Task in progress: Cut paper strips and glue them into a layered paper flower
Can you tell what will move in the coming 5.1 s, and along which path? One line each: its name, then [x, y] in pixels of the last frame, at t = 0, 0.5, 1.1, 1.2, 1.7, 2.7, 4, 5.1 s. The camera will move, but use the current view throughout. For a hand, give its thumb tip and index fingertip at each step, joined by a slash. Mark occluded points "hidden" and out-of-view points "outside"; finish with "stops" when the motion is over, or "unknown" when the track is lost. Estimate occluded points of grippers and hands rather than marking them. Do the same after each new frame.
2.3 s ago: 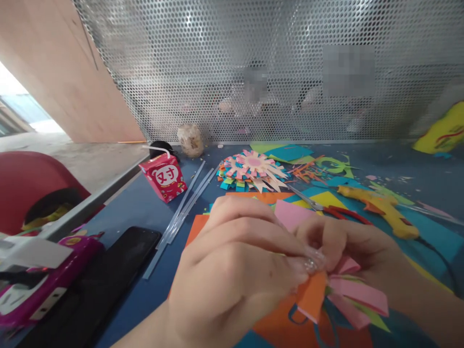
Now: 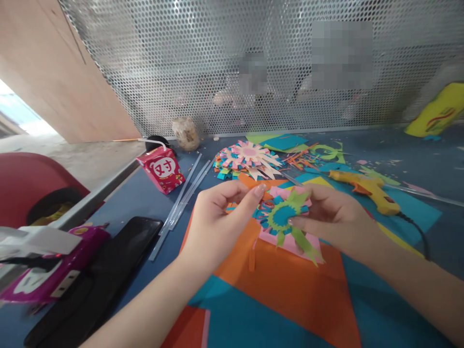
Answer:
small layered paper flower with green and blue center: [284, 217] [282, 214] [282, 213] [282, 212] [282, 213] [283, 209] [281, 208] [279, 205]
left hand: [263, 187]/[258, 212] [264, 188]/[253, 213] [260, 186]/[250, 212] [261, 187]/[259, 204] [261, 186]/[265, 194] [265, 184]/[265, 193] [271, 195]/[268, 192] [256, 184]/[255, 191]
right hand: [288, 221]/[290, 208] [285, 219]/[285, 204] [284, 218]/[286, 207] [284, 216]/[287, 206] [285, 215]/[287, 204] [286, 213]/[287, 202] [282, 211]/[288, 205] [280, 210]/[289, 203]

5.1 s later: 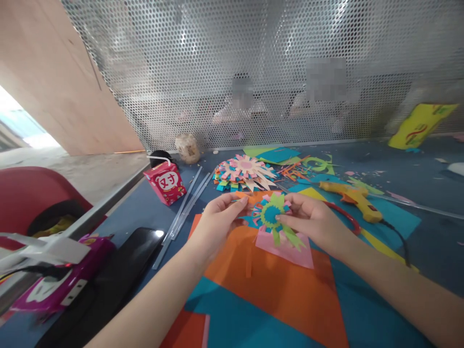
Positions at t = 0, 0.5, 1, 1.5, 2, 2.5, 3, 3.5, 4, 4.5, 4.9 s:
small layered paper flower with green and blue center: [272, 214] [275, 210] [290, 228] [285, 228] [284, 226] [283, 226] [276, 233] [276, 203] [281, 193] [278, 200] [274, 206]
left hand: [251, 196]/[251, 202] [261, 210]/[259, 188] [275, 228]/[263, 192] [279, 224]/[266, 200] [278, 221]/[265, 200] [268, 208]/[261, 197] [263, 207]/[252, 191] [233, 183]/[224, 178] [286, 232]/[297, 239] [252, 199]/[250, 182] [247, 192]/[253, 189]
right hand: [273, 218]/[281, 212] [294, 215]/[294, 213] [310, 248]/[302, 252] [304, 249]/[296, 249] [301, 249]/[295, 247] [306, 242]/[293, 242] [302, 253]/[281, 249] [284, 208]/[285, 191] [287, 195]/[292, 188] [286, 204]/[287, 194] [281, 210]/[282, 201]

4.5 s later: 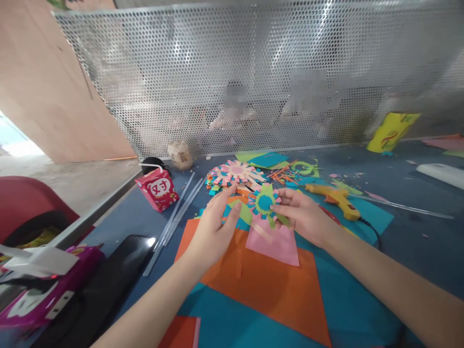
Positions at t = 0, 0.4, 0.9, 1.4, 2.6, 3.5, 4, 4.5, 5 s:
small layered paper flower with green and blue center: [265, 203] [262, 208] [259, 212] [258, 214] [255, 216] [256, 216] [261, 207] [261, 216] [260, 215]
left hand: [240, 203]/[239, 187] [236, 196]/[242, 193] [241, 199]/[250, 199] [244, 199]/[250, 201] [238, 199]/[246, 201] [239, 201]/[246, 200] [238, 201]/[245, 200] [246, 204]/[249, 201] [245, 225]/[252, 207]
right hand: [271, 206]/[273, 197] [267, 212]/[270, 203] [262, 216]/[268, 206] [261, 219]/[270, 208] [264, 212]/[267, 209] [263, 217]/[266, 209] [271, 209]/[273, 203] [280, 229]/[271, 227] [284, 231]/[272, 227]

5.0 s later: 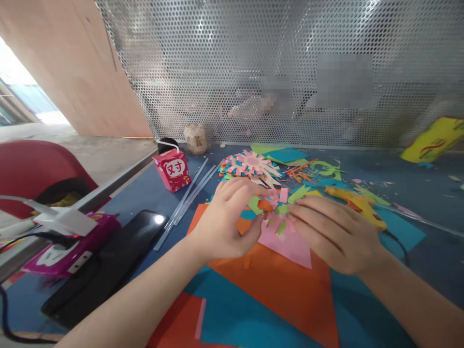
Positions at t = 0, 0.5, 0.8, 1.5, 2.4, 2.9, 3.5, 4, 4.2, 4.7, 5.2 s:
small layered paper flower with green and blue center: [279, 210] [279, 213] [281, 210] [280, 227] [259, 195] [259, 197] [255, 197] [254, 197] stops
yellow hot glue gun: [360, 204] [360, 204] [360, 204] [360, 204] [364, 202] [327, 173] [307, 187] [306, 189] [307, 188] [307, 191] [305, 193]
left hand: [261, 217]/[272, 200] [262, 210]/[272, 206] [260, 202]/[269, 204] [271, 209]/[270, 216] [256, 196]/[252, 198] [252, 198]/[248, 202] [251, 196]/[248, 202] [251, 197]/[249, 205] [251, 196]/[249, 205] [248, 194]/[245, 201] [249, 194]/[246, 202]
right hand: [305, 230]/[291, 223] [300, 232]/[288, 227] [302, 229]/[290, 225] [303, 235]/[290, 238] [339, 191]/[360, 204] [316, 192]/[340, 189] [310, 201]/[316, 190] [311, 202]/[315, 194] [312, 202]/[315, 192] [316, 204]/[313, 196] [310, 204]/[315, 201]

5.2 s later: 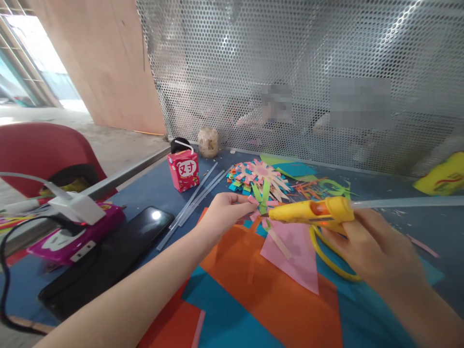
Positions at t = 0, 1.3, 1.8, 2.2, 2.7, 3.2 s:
small layered paper flower with green and blue center: [262, 207] [264, 199] [287, 232] [295, 214] [305, 225] [301, 232]
yellow hot glue gun: [322, 212] [377, 225] [382, 229] stops
left hand: [260, 205]/[256, 212] [260, 197]/[256, 203] [286, 217]/[278, 230] [258, 192]/[255, 185] [288, 239]/[295, 191] [292, 244]/[296, 196]
right hand: [323, 224]/[331, 221] [345, 204]/[356, 204] [304, 236]/[291, 229] [303, 220]/[308, 229] [310, 232]/[304, 222] [306, 237]/[299, 221]

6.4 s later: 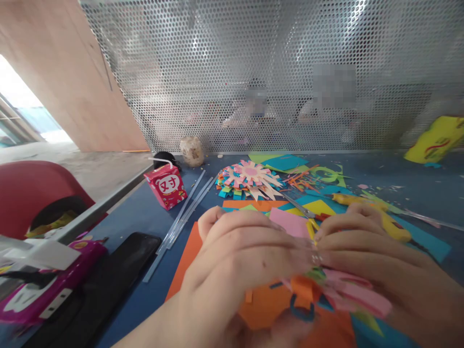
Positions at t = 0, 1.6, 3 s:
small layered paper flower with green and blue center: [323, 285] [279, 242] [309, 267]
left hand: [303, 310]/[324, 270] [262, 218]/[264, 216] [274, 256]/[283, 257]
right hand: [334, 273]/[316, 262] [294, 246]/[293, 243] unknown

